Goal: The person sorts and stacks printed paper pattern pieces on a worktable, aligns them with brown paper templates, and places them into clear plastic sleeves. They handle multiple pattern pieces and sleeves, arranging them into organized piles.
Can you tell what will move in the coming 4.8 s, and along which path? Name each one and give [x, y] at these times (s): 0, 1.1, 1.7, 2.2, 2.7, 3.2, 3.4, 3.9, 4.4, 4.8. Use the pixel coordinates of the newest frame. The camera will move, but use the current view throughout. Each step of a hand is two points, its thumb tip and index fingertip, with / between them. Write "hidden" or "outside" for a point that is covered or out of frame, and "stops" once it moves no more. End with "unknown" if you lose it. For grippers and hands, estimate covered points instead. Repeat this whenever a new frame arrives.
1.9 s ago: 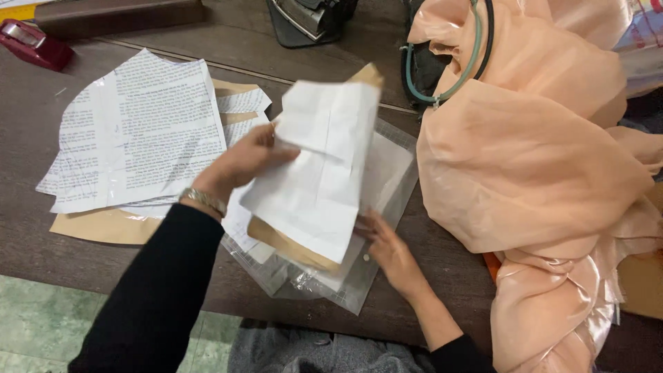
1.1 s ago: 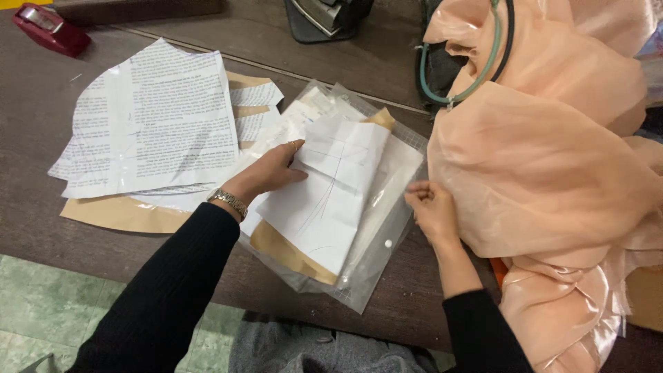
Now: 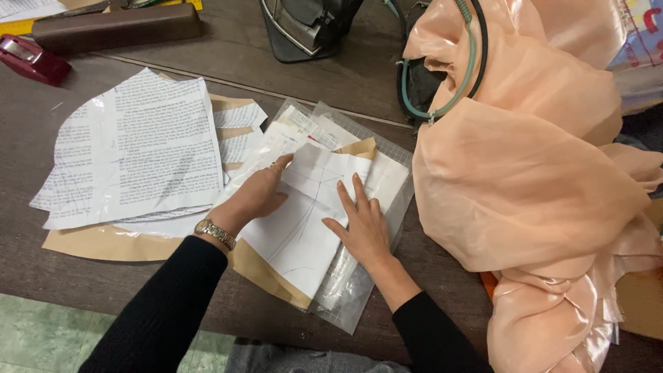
folded white and brown paper pattern bundle: [301, 221] [302, 219] [306, 217] [305, 210] [308, 212] [303, 208] [305, 205] stops
left hand: [283, 198]/[291, 159] [291, 180]/[284, 181] [282, 175]/[288, 154] [346, 204]/[345, 172] [355, 194]/[358, 170] [365, 181]/[366, 157] [364, 177]/[366, 152] stops
right hand: [324, 220]/[340, 184] [312, 225]/[338, 177] [312, 234]/[334, 182] [350, 203]/[342, 178] [366, 162]/[383, 134] [371, 153]/[375, 146] [372, 156]/[376, 150] [369, 158]/[373, 152] [370, 155]/[372, 152] [367, 151]/[372, 147]

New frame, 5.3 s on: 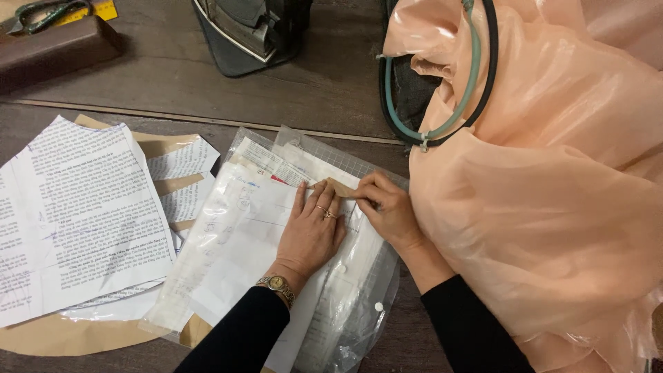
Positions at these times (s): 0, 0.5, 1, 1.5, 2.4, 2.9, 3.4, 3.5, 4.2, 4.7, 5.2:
folded white and brown paper pattern bundle: [272, 265] [274, 266] [273, 267] [275, 266] [274, 263] [274, 267] [275, 272] [274, 275] [270, 275] [286, 280] [255, 301]
left hand: [342, 221]/[340, 194] [342, 219]/[344, 192] [340, 220]/[342, 183] [341, 221]/[346, 189] [342, 222]/[343, 184] [342, 223]/[324, 181] [336, 243]/[309, 189] [332, 250]/[307, 199] [301, 361]/[299, 311] [240, 305]/[211, 277] outside/[262, 366]
right hand: [355, 196]/[350, 195] [355, 205]/[348, 201] [360, 203]/[360, 190] [362, 198]/[361, 193] [357, 194]/[365, 191] [356, 195]/[360, 182] [306, 214]/[313, 184] [304, 218]/[313, 184] [296, 227]/[314, 181] [314, 268]/[327, 228] [396, 267]/[352, 235]

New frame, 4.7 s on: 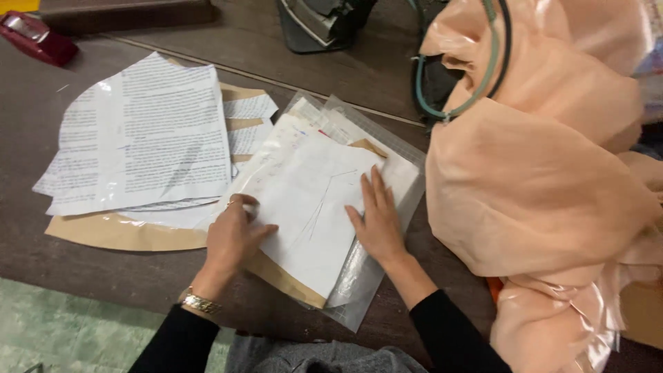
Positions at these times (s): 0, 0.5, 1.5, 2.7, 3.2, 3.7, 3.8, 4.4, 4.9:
folded white and brown paper pattern bundle: [319, 214] [313, 198] [439, 279] [433, 270] [407, 267] [384, 225] [378, 218] [369, 237] [368, 215]
clear plastic snap sleeve with papers: [304, 201] [304, 201] [299, 199] [296, 199] [299, 190] [305, 193] [305, 193] [297, 195] [293, 184]
left hand: [276, 231]/[254, 205] [311, 245]/[329, 221] [349, 251]/[346, 206] [326, 214]/[341, 203] [315, 221]/[330, 184] [323, 236]/[347, 190] [323, 241]/[348, 193] [309, 250]/[338, 197] [304, 255]/[331, 215]
right hand: [345, 206]/[361, 173] [423, 191]/[383, 178] [462, 256]/[455, 253] [451, 243]/[449, 244] [429, 229]/[424, 230] [409, 203]/[403, 199] [406, 192]/[402, 185] [406, 218]/[403, 212] [409, 207]/[407, 202]

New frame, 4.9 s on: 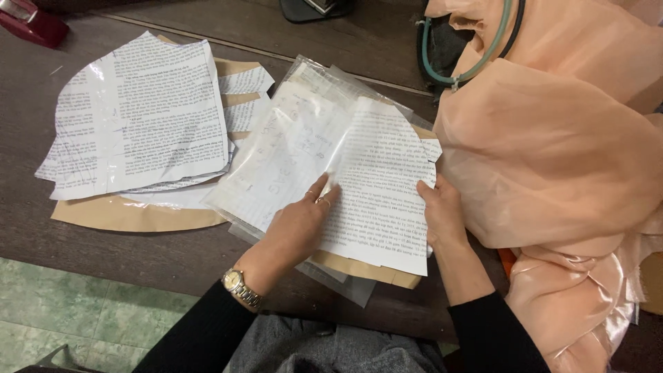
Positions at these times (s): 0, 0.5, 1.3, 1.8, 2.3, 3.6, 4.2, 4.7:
folded white and brown paper pattern bundle: [375, 192] [374, 187] [378, 178] [374, 187] [379, 187] [315, 191] [305, 194] [318, 191]
clear plastic snap sleeve with papers: [295, 161] [291, 156] [296, 163] [301, 168] [309, 170] [312, 193] [311, 196] [324, 193]
left hand: [309, 232]/[335, 191] [297, 251]/[312, 206] [311, 255]/[325, 199] [322, 257]/[341, 202] [330, 259]/[348, 200] [271, 162]/[254, 145] [286, 165]/[269, 142] [343, 188]/[335, 151]
right hand: [418, 181]/[415, 177] [402, 177]/[413, 169] [387, 195]/[389, 187] [444, 170]/[392, 157] [442, 166]/[397, 148] [334, 205]/[327, 180] [331, 208]/[334, 203] [379, 213]/[385, 187]

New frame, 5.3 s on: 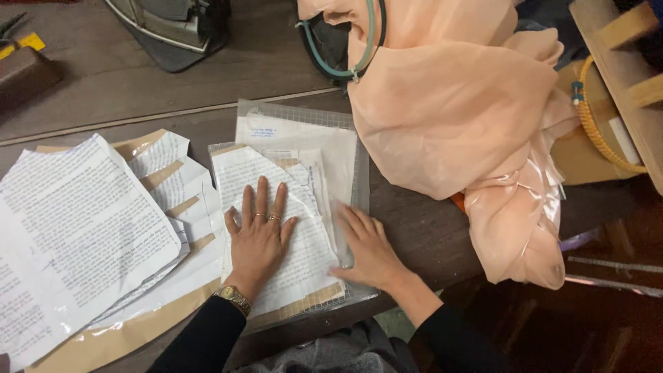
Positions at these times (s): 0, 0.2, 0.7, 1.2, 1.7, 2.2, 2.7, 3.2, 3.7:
folded white and brown paper pattern bundle: [276, 230] [273, 232] [274, 235] [270, 235] [270, 228] [272, 237] [268, 235] [266, 235] [262, 236]
left hand: [295, 220]/[282, 187] [294, 220]/[281, 186] [293, 221]/[281, 188] [290, 222]/[293, 189] [340, 232]/[342, 194] [309, 222]/[311, 198] [306, 218]/[319, 195] [316, 213]/[311, 191] [331, 211]/[346, 185]
right hand: [330, 270]/[334, 214] [339, 255]/[336, 218] [349, 272]/[342, 230] [369, 225]/[360, 215] [358, 212]/[359, 206] [329, 226]/[324, 216] [320, 230]/[320, 213] [320, 234]/[318, 217] [310, 244]/[324, 222]

